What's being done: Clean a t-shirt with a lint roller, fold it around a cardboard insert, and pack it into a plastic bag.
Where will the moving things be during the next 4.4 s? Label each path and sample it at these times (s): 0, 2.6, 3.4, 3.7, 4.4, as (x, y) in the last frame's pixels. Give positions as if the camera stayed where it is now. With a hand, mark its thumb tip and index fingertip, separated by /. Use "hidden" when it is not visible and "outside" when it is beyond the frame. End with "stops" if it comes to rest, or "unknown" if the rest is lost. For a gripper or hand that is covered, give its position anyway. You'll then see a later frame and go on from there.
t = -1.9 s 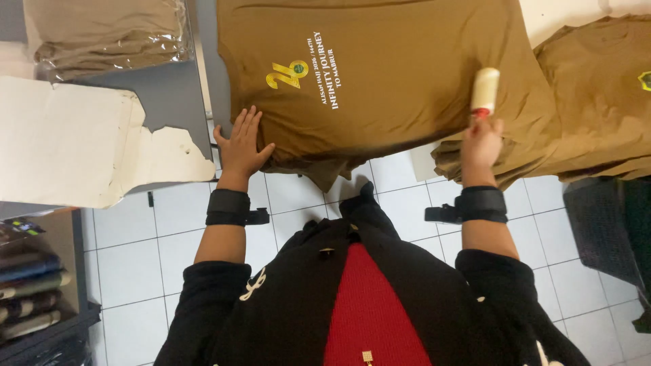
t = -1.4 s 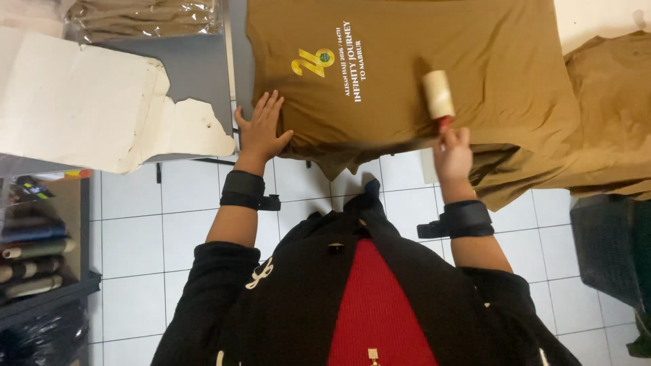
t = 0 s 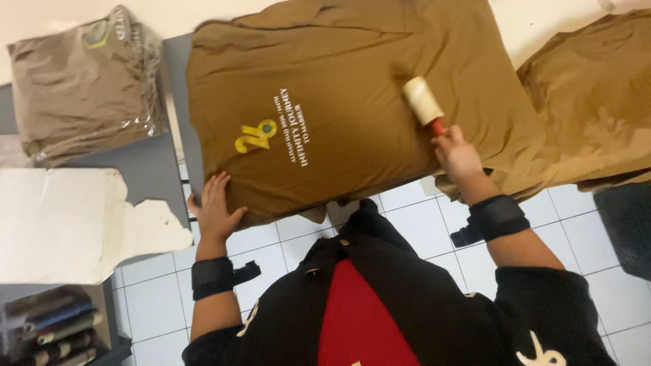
white cardboard insert: (66, 224) (45, 204) (128, 181) (153, 172) (365, 89)
left hand: (247, 210)/(228, 177) (214, 215)/(178, 200) (253, 197)/(256, 189) (285, 194)/(282, 185) (246, 199)/(222, 183)
right hand: (443, 146)/(442, 141) (516, 134)/(536, 106) (333, 195)/(329, 156) (291, 159)/(281, 135) (485, 42)/(478, 20)

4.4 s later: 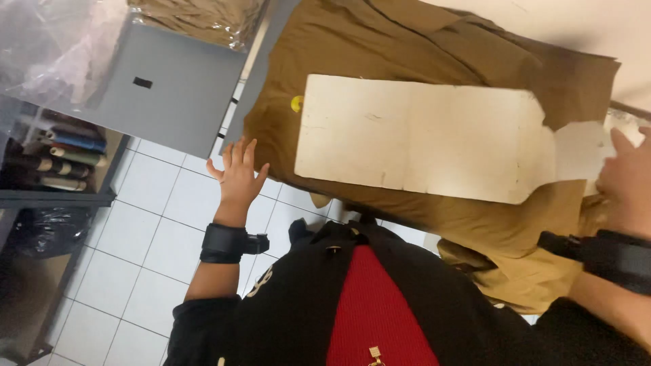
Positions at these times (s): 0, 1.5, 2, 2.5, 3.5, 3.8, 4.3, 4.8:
white cardboard insert: (437, 140) (403, 154) (395, 148) (401, 140) (416, 140) (412, 137) (416, 133) (422, 129)
left hand: (266, 168)/(253, 142) (274, 167)/(271, 138) (274, 166)/(270, 136) (283, 160)/(278, 131) (277, 151)/(275, 122) (275, 155)/(272, 129) (280, 146)/(280, 125) (253, 151)/(235, 136)
right hand: (569, 161)/(576, 138) (435, 229)/(439, 208) (455, 225)/(460, 205) (472, 223)/(470, 206) (470, 221)/(473, 206) (467, 223)/(469, 205) (473, 216)/(476, 201) (521, 242)/(540, 230)

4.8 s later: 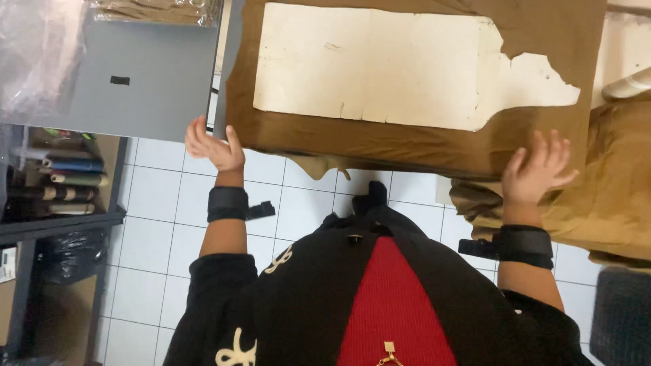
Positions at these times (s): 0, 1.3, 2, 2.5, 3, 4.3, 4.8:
brown long-sleeved printed t-shirt: (412, 86) (411, 129) (392, 77) (390, 85) (387, 93) (360, 79) (354, 85)
left hand: (233, 123)/(210, 110) (242, 182)/(236, 163) (218, 9)/outside (258, 131)/(240, 102) (265, 133)/(240, 106) (226, 143)/(220, 140) (240, 123)/(240, 117)
right hand: (521, 153)/(538, 135) (574, 191)/(586, 183) (563, 71)/(574, 67) (536, 143)/(552, 137) (548, 143)/(559, 142) (248, 166)/(231, 181) outside

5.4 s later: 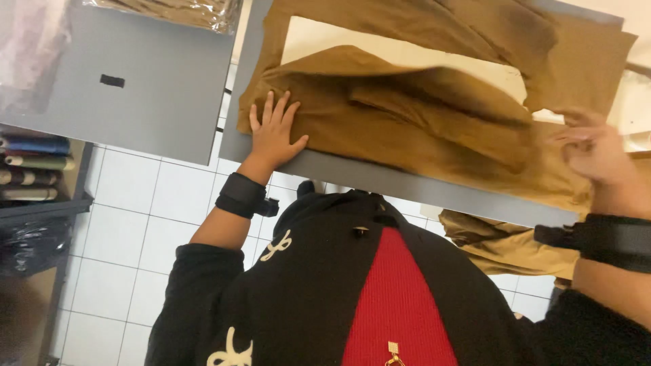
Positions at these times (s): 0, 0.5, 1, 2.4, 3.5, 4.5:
brown long-sleeved printed t-shirt: (427, 112) (421, 104) (431, 125) (434, 112) (473, 87) (438, 87)
left hand: (306, 140)/(296, 103) (309, 124)/(296, 104) (308, 128)/(295, 101) (308, 146)/(297, 113) outside (99, 57)/(92, 48)
right hand: (567, 148)/(548, 133) (497, 125)/(506, 106) unknown

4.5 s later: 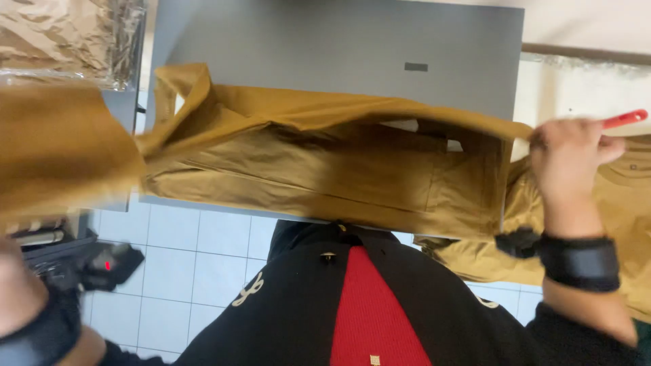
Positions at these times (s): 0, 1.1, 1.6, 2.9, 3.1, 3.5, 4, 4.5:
brown long-sleeved printed t-shirt: (336, 158) (335, 153) (348, 129) (340, 139) (336, 141) (333, 145) (336, 138) (337, 138)
left hand: (16, 157)/(10, 149) (288, 212)/(296, 199) (261, 128)/(284, 95) (232, 182)/(240, 163) (228, 175)/(230, 165) (217, 131)/(215, 124) (234, 147)/(228, 124) (239, 152)/(227, 123)
right hand: (543, 152)/(534, 152) (318, 231)/(311, 195) (323, 282)/(312, 273) (402, 327)/(400, 319) (421, 307)/(408, 290) (487, 133)/(495, 121) (469, 136)/(474, 121) (458, 169)/(477, 149)

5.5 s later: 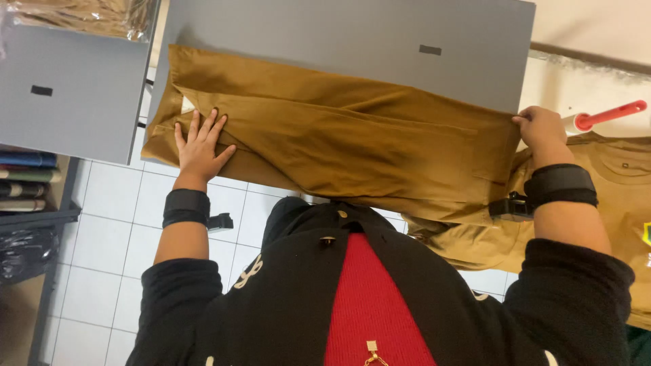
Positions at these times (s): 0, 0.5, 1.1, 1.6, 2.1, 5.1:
brown long-sleeved printed t-shirt: (341, 137) (319, 142) (319, 142) (303, 146) (306, 140) (334, 130)
white cardboard insert: (187, 105) (187, 105) (187, 105) (187, 105) (187, 105) outside
left hand: (235, 148)/(225, 117) (224, 146)/(213, 114) (170, 165)/(150, 136) (150, 175)/(142, 174) (148, 131)/(149, 128) (90, 147)/(81, 112)
right hand: (513, 119)/(520, 117) (428, 191)/(429, 160) (437, 185)/(435, 179) (439, 179)/(455, 168) (439, 167)/(454, 157) unknown

